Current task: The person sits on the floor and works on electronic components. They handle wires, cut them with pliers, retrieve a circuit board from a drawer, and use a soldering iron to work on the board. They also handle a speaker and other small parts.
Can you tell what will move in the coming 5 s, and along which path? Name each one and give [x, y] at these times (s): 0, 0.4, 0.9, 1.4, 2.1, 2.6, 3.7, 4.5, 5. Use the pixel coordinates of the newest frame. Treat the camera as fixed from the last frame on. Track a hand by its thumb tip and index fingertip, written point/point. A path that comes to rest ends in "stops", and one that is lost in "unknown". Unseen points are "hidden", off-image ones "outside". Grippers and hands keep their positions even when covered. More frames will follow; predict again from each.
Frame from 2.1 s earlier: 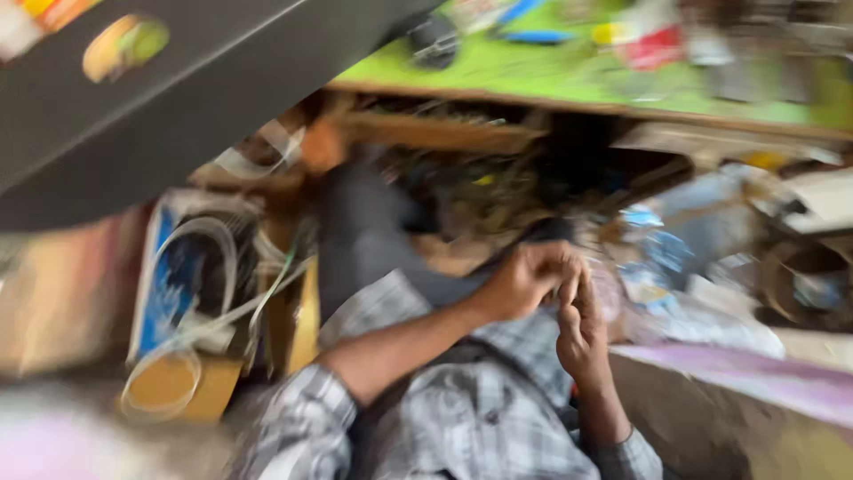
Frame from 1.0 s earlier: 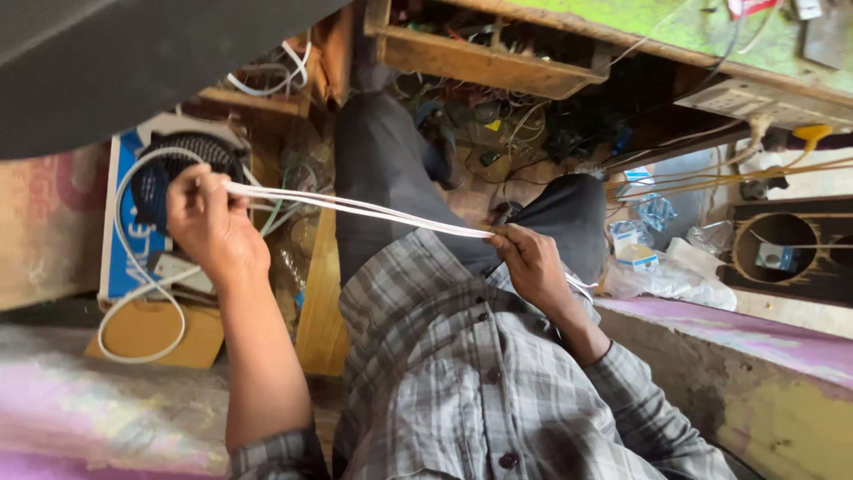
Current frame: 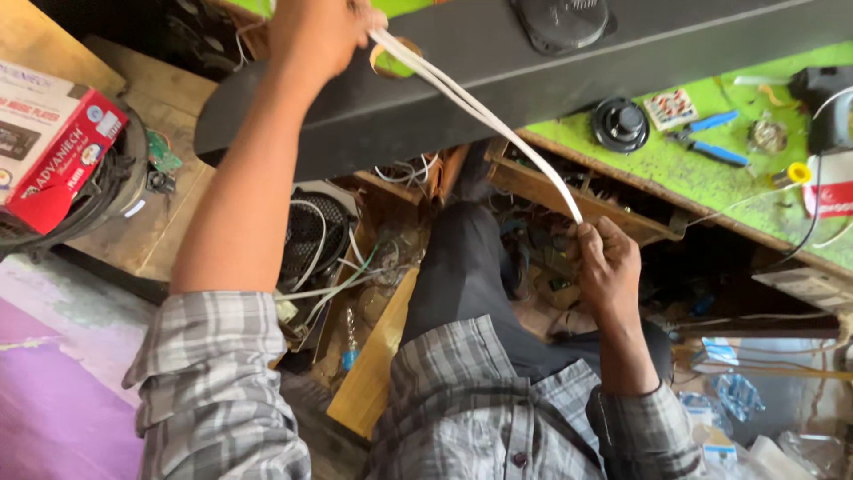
long white and pink speaker wire: [486, 117] [514, 23] [517, 17] [536, 140] [692, 102] [593, 123] [562, 139] [550, 151] [548, 151]
blue-handled cutting pliers: [704, 137] [704, 137] [704, 137] [704, 137] [704, 137] [704, 137] [610, 188] [565, 184] [566, 175]
right hand: [585, 223]/[571, 238] [683, 39]/[686, 55] outside [603, 239]/[581, 251] [675, 133]/[653, 120] [647, 108]/[637, 103] [624, 176]/[607, 156] [552, 194]/[549, 158] [557, 189]/[558, 158]

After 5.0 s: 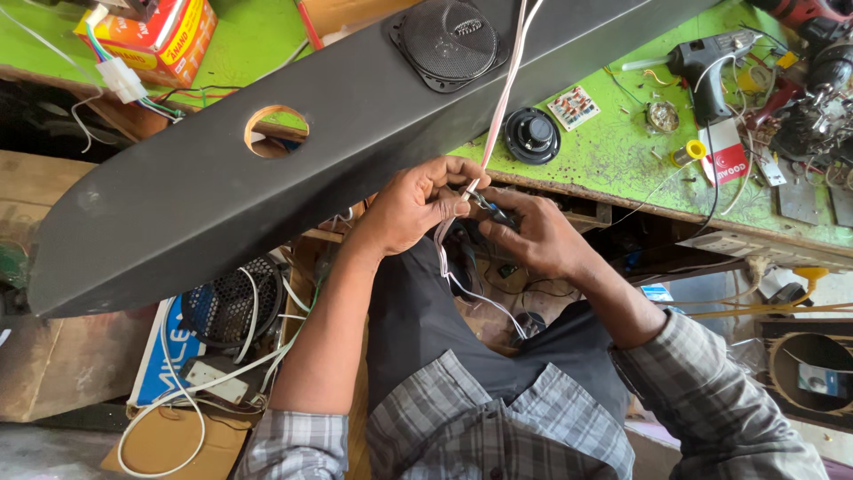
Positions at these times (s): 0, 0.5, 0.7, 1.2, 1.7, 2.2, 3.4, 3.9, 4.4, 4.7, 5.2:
long white and pink speaker wire: [467, 196] [472, 197] [464, 215] [495, 221] [589, 180] [551, 243] [489, 283] [497, 265] [518, 288] [519, 288] [644, 338]
blue-handled cutting pliers: [490, 211] [492, 207] [496, 208] [495, 284] [586, 247] [587, 339] [597, 333] [655, 204] [624, 146] stops
left hand: [467, 207]/[481, 179] [474, 209]/[487, 176] [475, 210]/[484, 172] [508, 160]/[505, 113] [542, 148]/[488, 89] [544, 270]/[556, 266] [502, 304]/[494, 294] [499, 282]/[501, 276] [519, 288]/[522, 280] [524, 282]/[533, 294] [519, 336]/[530, 340]
right hand: [486, 232]/[478, 196] [488, 224]/[481, 198] [486, 232]/[478, 203] [483, 306]/[478, 286] [575, 266]/[583, 223] [571, 361]/[569, 320] [596, 345]/[592, 316] [639, 208]/[674, 175] [596, 200]/[608, 174] [520, 332]/[509, 312] [820, 340]/[823, 334]

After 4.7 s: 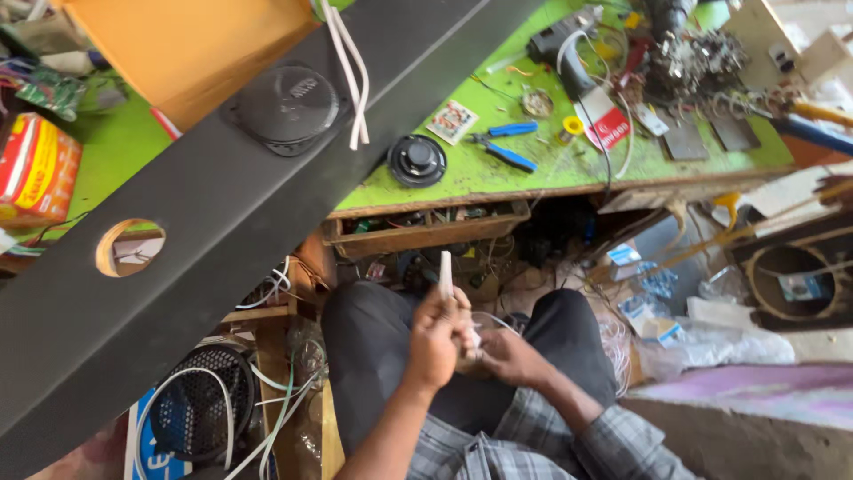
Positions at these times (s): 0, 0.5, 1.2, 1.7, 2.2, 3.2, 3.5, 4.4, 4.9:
long white and pink speaker wire: [453, 304] [576, 315] [440, 449] [389, 347] [376, 407] [458, 449] stops
left hand: [449, 298]/[462, 307] [421, 362]/[447, 359] [420, 374]/[412, 365] [439, 371]/[439, 358] [293, 404]/[313, 390] [379, 351]/[364, 330] [435, 314]/[423, 300] [452, 325]/[443, 312] [441, 318]/[433, 308]
right hand: [474, 346]/[461, 329] [746, 263]/[746, 256] [527, 368]/[518, 335] [502, 353]/[501, 347] [439, 410]/[433, 366] [464, 254]/[479, 213] [459, 245]/[467, 216] [469, 193]/[472, 190] [430, 125]/[450, 84]

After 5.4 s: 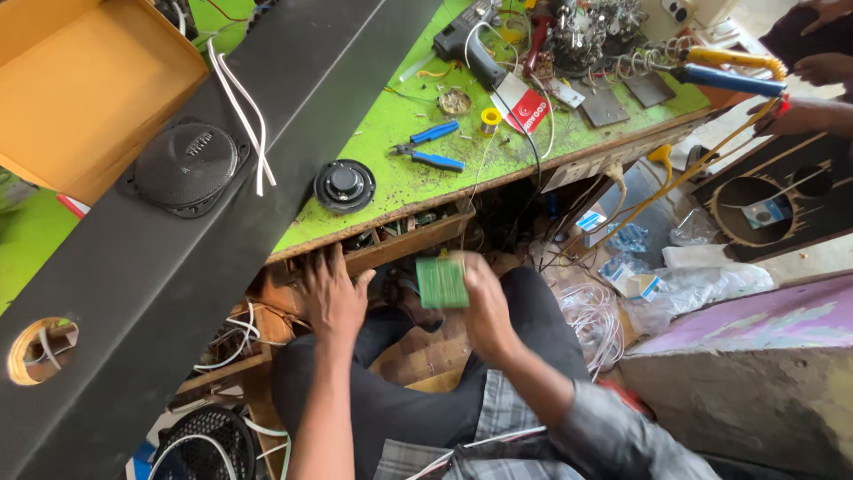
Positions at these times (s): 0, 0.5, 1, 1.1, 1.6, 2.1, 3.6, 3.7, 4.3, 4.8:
small green circuit board: [441, 283] [475, 348] [506, 351] [496, 351] [536, 358] [575, 320] [577, 322] [578, 322] [575, 301] [483, 324]
wooden drawer with compartments: [380, 243] [394, 265] [399, 282] [401, 284] [405, 302] [404, 294] stops
bunch of remote control, black disc and wired module: hidden hidden [381, 334] [381, 334] [381, 334] [381, 334] [381, 334] [381, 334] [381, 334] [393, 348]
left hand: [370, 264]/[337, 242] [365, 310]/[362, 299] [385, 366]/[379, 349] [385, 369]/[382, 352] [393, 390]/[384, 370] [481, 313]/[483, 318] [442, 337]/[441, 330] [444, 360]/[443, 361] [460, 385]/[459, 359] [392, 372]/[397, 330]
right hand: [469, 270]/[448, 261] [473, 347]/[469, 331] [496, 348]/[497, 338] [496, 350]/[491, 340] [526, 354]/[528, 343] [572, 308]/[576, 300] [573, 308]/[577, 309] [573, 309]/[577, 310] [562, 299]/[573, 291] [472, 322]/[468, 314]

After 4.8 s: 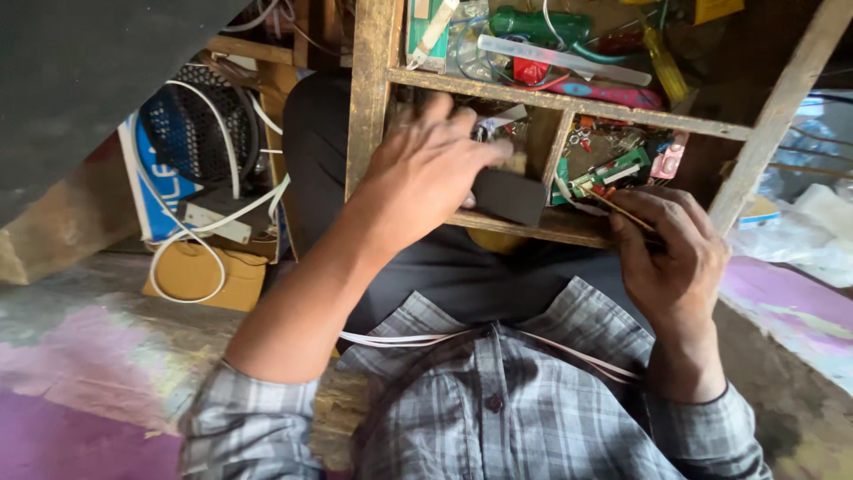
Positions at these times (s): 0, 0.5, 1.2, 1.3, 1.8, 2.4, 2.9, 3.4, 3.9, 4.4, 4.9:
small green circuit board: [620, 209] [616, 209] [616, 185] [613, 177] [609, 156] stops
bunch of remote control, black disc and wired module: [496, 187] [498, 192] [339, 123] [341, 129] [319, 152] [308, 186] [243, 225] [323, 206] [323, 216] [315, 241] [331, 242]
left hand: [466, 196]/[504, 144] [469, 197]/[517, 177] [374, 153]/[361, 110] [368, 156]/[355, 113] [349, 165]/[341, 132] [323, 194]/[320, 159] [269, 233]/[227, 203] [345, 226]/[310, 176] [337, 230]/[306, 187] [321, 233]/[294, 211] [342, 229]/[326, 203]
right hand: [618, 209]/[624, 198] [614, 213]/[619, 195] [623, 205]/[623, 156] [590, 201]/[594, 161] [486, 183]/[458, 166] [523, 258]/[476, 216] [658, 343]/[690, 296] [609, 225]/[597, 188] [534, 220]/[533, 205] [504, 175]/[457, 141] [636, 171]/[662, 159]

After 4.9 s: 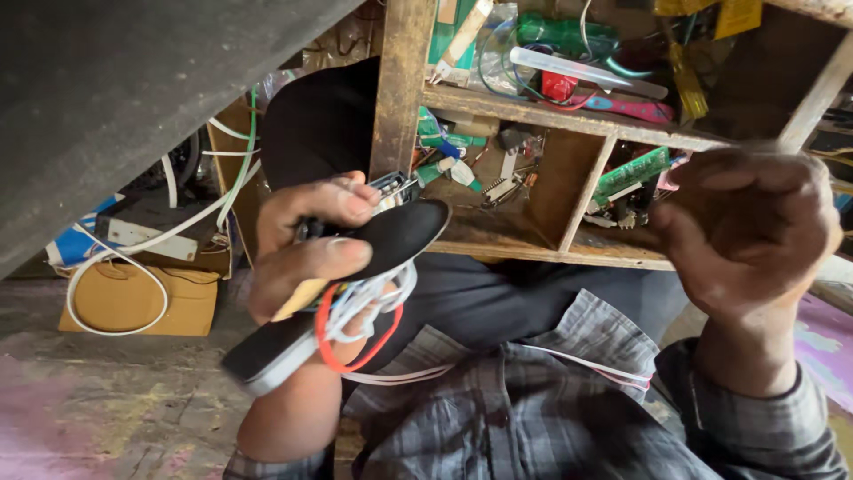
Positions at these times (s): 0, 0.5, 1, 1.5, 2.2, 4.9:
wooden drawer with compartments: [606, 131] [606, 131] [606, 131] [606, 131] [579, 129] [540, 243]
bunch of remote control, black disc and wired module: [349, 280] [504, 237] [465, 189] stops
left hand: [388, 280]/[366, 251] [502, 233]/[552, 208] [508, 104]/[552, 94] outside [386, 161]/[338, 65] [361, 280]/[345, 198]
right hand: [673, 193]/[706, 185] [691, 228]/[733, 203] [654, 204]/[733, 156] [654, 208]/[723, 161] [680, 210]/[765, 139] unknown

